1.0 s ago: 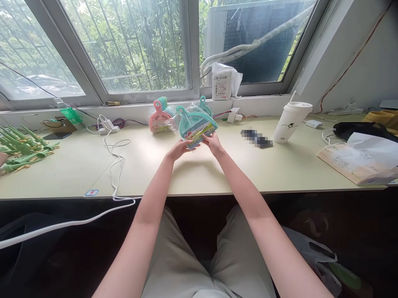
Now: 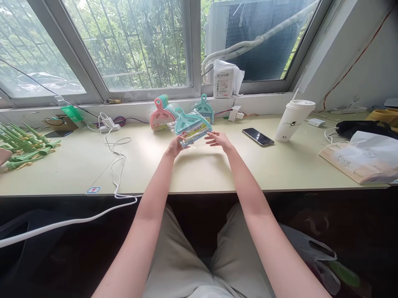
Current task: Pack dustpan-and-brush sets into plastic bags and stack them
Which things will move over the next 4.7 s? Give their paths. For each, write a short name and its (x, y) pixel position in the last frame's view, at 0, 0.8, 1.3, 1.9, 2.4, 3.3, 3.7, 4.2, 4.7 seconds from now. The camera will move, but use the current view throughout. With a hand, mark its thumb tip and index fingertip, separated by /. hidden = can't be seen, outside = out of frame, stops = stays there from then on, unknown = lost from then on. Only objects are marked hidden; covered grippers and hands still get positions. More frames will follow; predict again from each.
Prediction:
teal dustpan set in clear bag: (192, 127) (196, 134) (200, 133) (198, 123) (158, 123) (161, 118) stops
teal dustpan: (204, 111) (204, 111) (204, 111) (204, 111) (204, 111) (199, 112) (197, 119) (200, 132) (197, 129)
small teal hand brush: (204, 113) (204, 113) (204, 113) (204, 113) (204, 113) (201, 114) (198, 123) (198, 136) (195, 132)
colorful paper label card: hidden hidden hidden hidden (195, 121) (198, 120) (197, 127) (199, 140) (207, 135)
left hand: (184, 139)/(188, 134) (188, 145)/(191, 142) unknown
right hand: (206, 134)/(207, 134) (210, 135)/(211, 133) (211, 138)/(212, 134) (210, 134)/(213, 131) (173, 130)/(172, 124) (209, 119)/(213, 118) (210, 128)/(210, 126) (206, 138)/(203, 139) (207, 135)/(208, 138)

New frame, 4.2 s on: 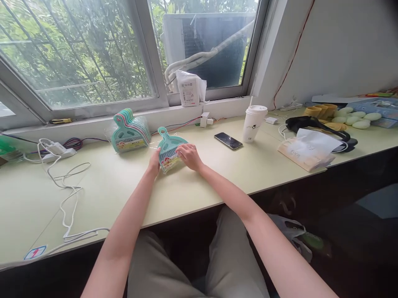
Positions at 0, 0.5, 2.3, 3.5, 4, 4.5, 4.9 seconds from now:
teal dustpan: (172, 150) (168, 147) (178, 158) (169, 164) (191, 163) stops
small teal hand brush: (172, 151) (168, 147) (180, 160) (204, 161) (193, 164) stops
colorful paper label card: (170, 161) (177, 156) (213, 160) stops
left hand: (160, 148)/(165, 149) (159, 155)/(162, 151) (163, 152)/(169, 153) (155, 161)/(153, 164) (182, 167)/(180, 169) (171, 165)/(177, 165) (169, 166)/(174, 166)
right hand: (180, 153)/(178, 154) (181, 149)/(183, 152) (195, 140)/(189, 148) (200, 158)/(202, 154) (183, 161)/(185, 159) (180, 163)/(182, 162) (180, 164)/(180, 163)

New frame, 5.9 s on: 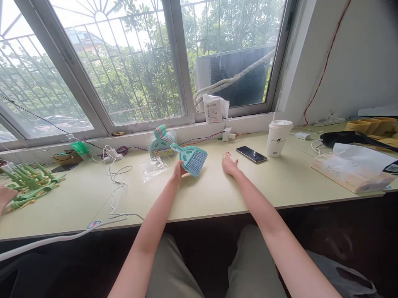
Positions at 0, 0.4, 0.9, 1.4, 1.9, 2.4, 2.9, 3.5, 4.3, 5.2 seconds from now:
teal dustpan: (192, 159) (184, 157) (191, 160) (195, 156) (195, 156) (196, 156) (199, 156) (200, 160) (202, 158) (199, 153)
small teal hand brush: (193, 160) (185, 158) (192, 160) (194, 157) (193, 156) (195, 156) (198, 157) (199, 160) (201, 158) (199, 152)
colorful paper label card: (227, 156) (208, 168) (212, 162) (198, 163) (199, 163) (200, 163) (202, 163) (201, 165) (201, 163) (198, 160)
clear plastic bag: (154, 169) (154, 169) (154, 169) (154, 169) (154, 169) (154, 169) (154, 169) (168, 165) (173, 154) (191, 150)
left hand: (183, 161)/(186, 161) (178, 161)/(179, 160) (185, 163)/(185, 161) (190, 162)/(194, 158) (191, 165)/(191, 154) (192, 166)/(191, 156) (171, 160)/(169, 158) (172, 168)/(176, 161) (176, 163)/(180, 153) (196, 160)/(198, 157)
right hand: (224, 164)/(220, 160) (211, 167)/(208, 166) (214, 161)/(212, 154) (198, 167)/(192, 164) (202, 160)/(198, 155) (203, 158)/(206, 156) (206, 158)/(208, 155) (208, 162)/(208, 157) (208, 160)/(210, 156) (205, 157)/(209, 155)

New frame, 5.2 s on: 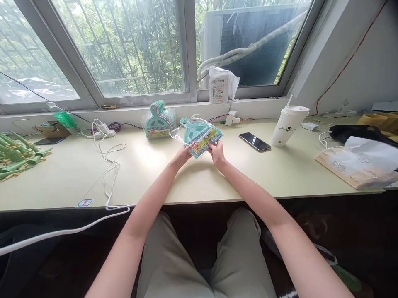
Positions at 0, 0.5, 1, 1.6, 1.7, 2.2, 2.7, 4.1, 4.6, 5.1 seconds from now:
teal dustpan: (200, 136) (200, 136) (204, 139) (201, 136) (204, 135) (199, 137) (199, 136) (199, 143) (196, 136) (158, 130)
small teal hand brush: (200, 135) (199, 136) (203, 139) (200, 136) (204, 135) (199, 137) (199, 136) (199, 145) (196, 137) (158, 132)
colorful paper label card: (205, 142) (204, 144) (205, 147) (204, 141) (207, 141) (202, 143) (201, 142) (200, 154) (197, 145) (161, 142)
clear plastic bag: (192, 132) (195, 133) (201, 134) (199, 134) (202, 133) (197, 136) (197, 135) (200, 143) (196, 136) (158, 130)
left hand: (196, 143)/(198, 140) (198, 149)/(197, 140) (201, 152)/(199, 137) (198, 151)/(199, 142) (202, 156)/(204, 148) (196, 148)/(193, 138) (194, 147)/(191, 136) (194, 151)/(195, 146) (189, 148)/(184, 143) (151, 143)/(148, 139)
right hand: (206, 140)/(211, 139) (209, 141)/(211, 139) (216, 137)/(214, 141) (207, 140)/(210, 138) (210, 139)/(213, 138) (206, 143)/(208, 140) (204, 144)/(206, 142) unknown

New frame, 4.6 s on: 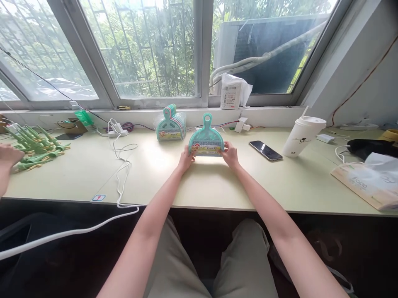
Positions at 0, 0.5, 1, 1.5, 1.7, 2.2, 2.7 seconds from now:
teal dustpan: (206, 141) (169, 133) (169, 130) stops
small teal hand brush: (206, 142) (169, 134) (168, 132) stops
colorful paper label card: (206, 150) (171, 144) (170, 139) (166, 137) stops
clear plastic bag: (206, 141) (169, 133) (169, 130) stops
left hand: (199, 152)/(194, 147) (161, 145)/(158, 141) (159, 133)/(151, 129) (146, 135)/(144, 131) (143, 138)/(145, 136) (160, 144)/(162, 145) (181, 158)/(181, 158)
right hand: (216, 148)/(220, 144) (180, 143)/(181, 133) (177, 132)/(184, 123) (184, 138)/(178, 128) (184, 144)/(176, 137) (187, 157)/(182, 156) (189, 162)/(184, 161)

